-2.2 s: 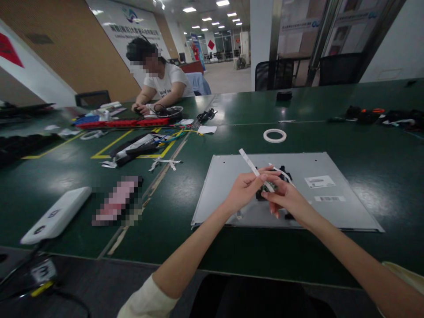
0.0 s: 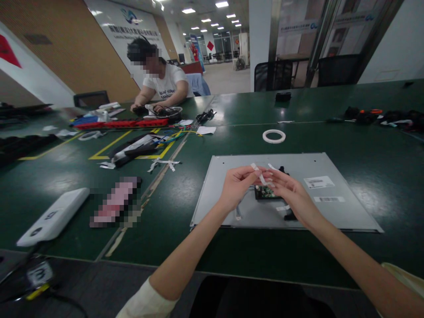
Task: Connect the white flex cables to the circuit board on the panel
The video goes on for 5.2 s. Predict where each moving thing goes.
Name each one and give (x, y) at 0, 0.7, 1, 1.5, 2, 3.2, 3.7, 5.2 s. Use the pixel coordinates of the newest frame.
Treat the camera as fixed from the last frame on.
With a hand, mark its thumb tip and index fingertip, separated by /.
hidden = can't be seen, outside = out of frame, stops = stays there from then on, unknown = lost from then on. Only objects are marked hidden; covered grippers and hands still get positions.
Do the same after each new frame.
left hand: (262, 172)/(265, 171) (252, 163)/(248, 147) (259, 168)/(264, 162) (263, 175)/(268, 173) (260, 170)/(259, 155) (259, 170)/(264, 167) (246, 160)/(256, 158) (255, 167)/(257, 158)
right hand: (271, 190)/(266, 168) (265, 188)/(259, 187) (268, 185)/(261, 183) (271, 193)/(264, 171) (267, 187)/(260, 185) stops

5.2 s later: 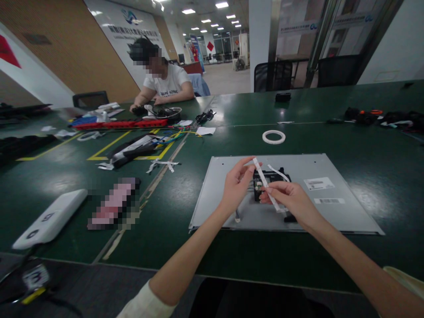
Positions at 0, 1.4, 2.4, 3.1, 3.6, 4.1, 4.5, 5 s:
left hand: (255, 169)/(257, 159) (261, 173)/(264, 174) (261, 171)/(264, 169) (260, 172)/(262, 171) (260, 172)/(262, 170) (258, 170)/(260, 170) (257, 169)/(257, 167) (250, 164)/(261, 165)
right hand: (266, 189)/(260, 189) (268, 189)/(261, 179) (264, 190)/(259, 185) (263, 191)/(257, 185) (263, 192)/(257, 186) (262, 194)/(255, 184) (262, 193)/(256, 187) (269, 186)/(265, 185)

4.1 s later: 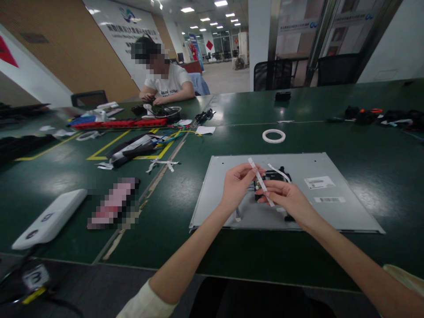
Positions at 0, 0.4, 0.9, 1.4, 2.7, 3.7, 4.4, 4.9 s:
white flat flex cable strip: (261, 182) (261, 182) (268, 179) (277, 171) (252, 175) (266, 186) (276, 174) (272, 177)
gray wire harness: (237, 209) (237, 209) (237, 209) (237, 209) (237, 209) (237, 209) (237, 209) (233, 191)
left hand: (259, 169)/(260, 168) (257, 168)/(258, 166) (250, 163)/(261, 164) (244, 206)/(248, 173) (244, 161)/(245, 161) (259, 171)/(261, 171) (246, 181)/(246, 165) (228, 195)/(236, 182)
right hand: (262, 193)/(256, 183) (263, 192)/(256, 186) (270, 185)/(266, 184) (278, 178)/(274, 173) (270, 193)/(261, 178) (266, 189)/(265, 181) (279, 180)/(284, 166) (277, 184)/(278, 169)

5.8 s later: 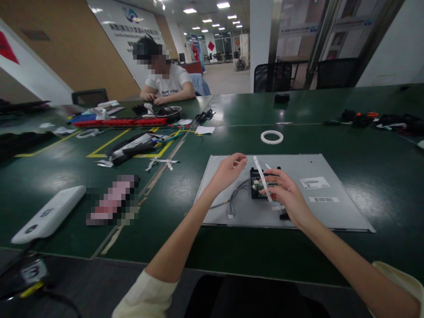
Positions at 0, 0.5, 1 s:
white flat flex cable strip: (263, 178) (254, 185) (244, 178)
left hand: (246, 160)/(249, 160) (245, 166)/(249, 166) (234, 158)/(236, 157)
right hand: (269, 189)/(266, 173) (264, 197)/(257, 184) (264, 193)/(260, 177)

